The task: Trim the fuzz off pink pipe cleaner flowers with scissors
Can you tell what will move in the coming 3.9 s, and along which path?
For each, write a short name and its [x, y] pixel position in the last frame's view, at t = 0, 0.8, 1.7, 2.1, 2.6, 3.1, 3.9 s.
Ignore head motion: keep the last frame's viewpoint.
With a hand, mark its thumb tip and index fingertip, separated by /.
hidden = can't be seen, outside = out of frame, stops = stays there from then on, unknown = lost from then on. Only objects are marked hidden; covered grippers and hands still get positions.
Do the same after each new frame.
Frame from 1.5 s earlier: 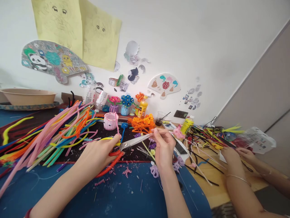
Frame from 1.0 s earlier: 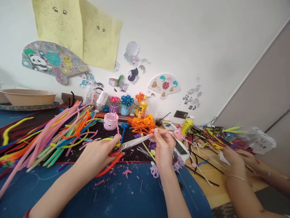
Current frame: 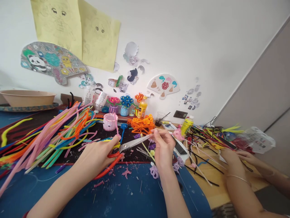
red and yellow handled scissors: [123, 147] [123, 147] [120, 141] [117, 136] [125, 144] [126, 147] [126, 147]
pink pipe cleaner flower: [179, 134] [178, 135] [179, 135] [175, 126] [174, 132] [171, 131] [171, 131]
left hand: [118, 152]/[118, 143] [118, 152]/[115, 148] [120, 148]/[113, 144] [120, 142]/[110, 141] [124, 151]/[118, 144] [126, 154]/[120, 147] [123, 153]/[117, 149]

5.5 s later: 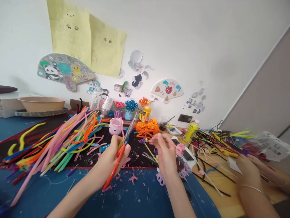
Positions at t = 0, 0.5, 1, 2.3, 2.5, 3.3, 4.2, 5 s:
red and yellow handled scissors: [124, 141] [134, 154] [134, 153] [135, 152] [135, 151] [135, 152] [128, 142] [53, 212]
pink pipe cleaner flower: [180, 150] [179, 150] [180, 151] [180, 152] [179, 152] [178, 152] [179, 146] [166, 153]
left hand: [129, 146]/[123, 149] [137, 160]/[130, 161] [137, 159]/[128, 160] [137, 159]/[129, 159] [137, 156]/[128, 162] [134, 157]/[125, 167] [127, 149]/[119, 153] [133, 163]/[127, 159]
right hand: [159, 135]/[157, 138] [159, 134]/[159, 141] [159, 134]/[159, 141] [160, 135]/[160, 141] [159, 134]/[160, 141] [158, 134]/[156, 141] [159, 132]/[157, 139] [136, 187]/[145, 187]

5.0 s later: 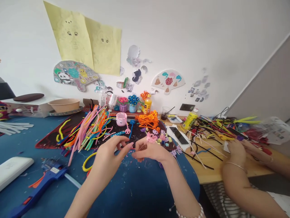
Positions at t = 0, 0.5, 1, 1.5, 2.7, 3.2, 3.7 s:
red and yellow handled scissors: [93, 162] [93, 162] [93, 162] [93, 162] hidden [135, 149] [135, 150]
pink pipe cleaner flower: [152, 139] [127, 142] [141, 139] [150, 138] [147, 129] stops
left hand: [130, 145]/[128, 143] [135, 147]/[130, 153] [147, 150]/[144, 153] [136, 149]/[135, 150] unknown
right hand: [132, 157]/[138, 157] [130, 167]/[132, 169] [139, 164]/[139, 170] [146, 157]/[142, 160] [137, 140]/[135, 141] [136, 145]/[134, 141] [137, 143]/[134, 140]

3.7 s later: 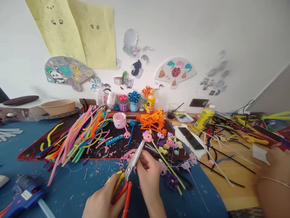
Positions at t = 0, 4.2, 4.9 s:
pink pipe cleaner flower: [147, 136] [151, 141] [154, 146]

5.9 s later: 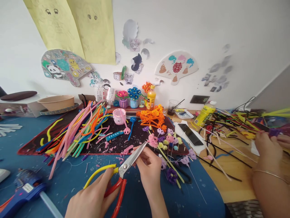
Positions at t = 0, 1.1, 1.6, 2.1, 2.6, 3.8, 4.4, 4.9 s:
red and yellow handled scissors: [122, 170] [113, 159] [105, 154] [95, 149] [76, 159] [105, 164] stops
pink pipe cleaner flower: [153, 140] [150, 140] [146, 139] [146, 150] [141, 149] [140, 143] stops
left hand: [111, 184]/[113, 174] [127, 168]/[117, 174] [125, 163]/[117, 169] [113, 164]/[107, 171] [92, 174]/[84, 162] [92, 174]/[95, 165] [92, 174]/[95, 167] [101, 174]/[98, 173]
right hand: [135, 154]/[131, 151] [132, 152]/[131, 155] [137, 149]/[135, 145] [142, 148]/[139, 141] [139, 138]/[134, 142] [131, 131]/[125, 135] stops

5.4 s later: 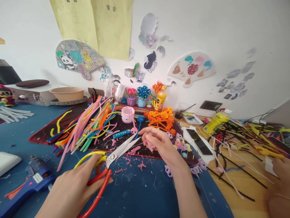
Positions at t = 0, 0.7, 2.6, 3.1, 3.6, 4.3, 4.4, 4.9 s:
red and yellow handled scissors: [110, 159] [113, 166] hidden [92, 172] [91, 163] [103, 120] [99, 116] [100, 113]
pink pipe cleaner flower: [149, 142] [146, 140] [175, 140] stops
pink pipe cleaner flower: [134, 130] [134, 130] [134, 130] [134, 130] [132, 116] [130, 137] [130, 141] [139, 132]
left hand: [105, 171]/[103, 162] [107, 179]/[106, 168] unknown
right hand: [146, 135]/[139, 134] [144, 140]/[137, 133] [178, 138]/[174, 137] [142, 128]/[142, 124] [133, 118]/[133, 118] [124, 142]/[127, 146] [128, 144]/[126, 136] [137, 134]/[135, 126]

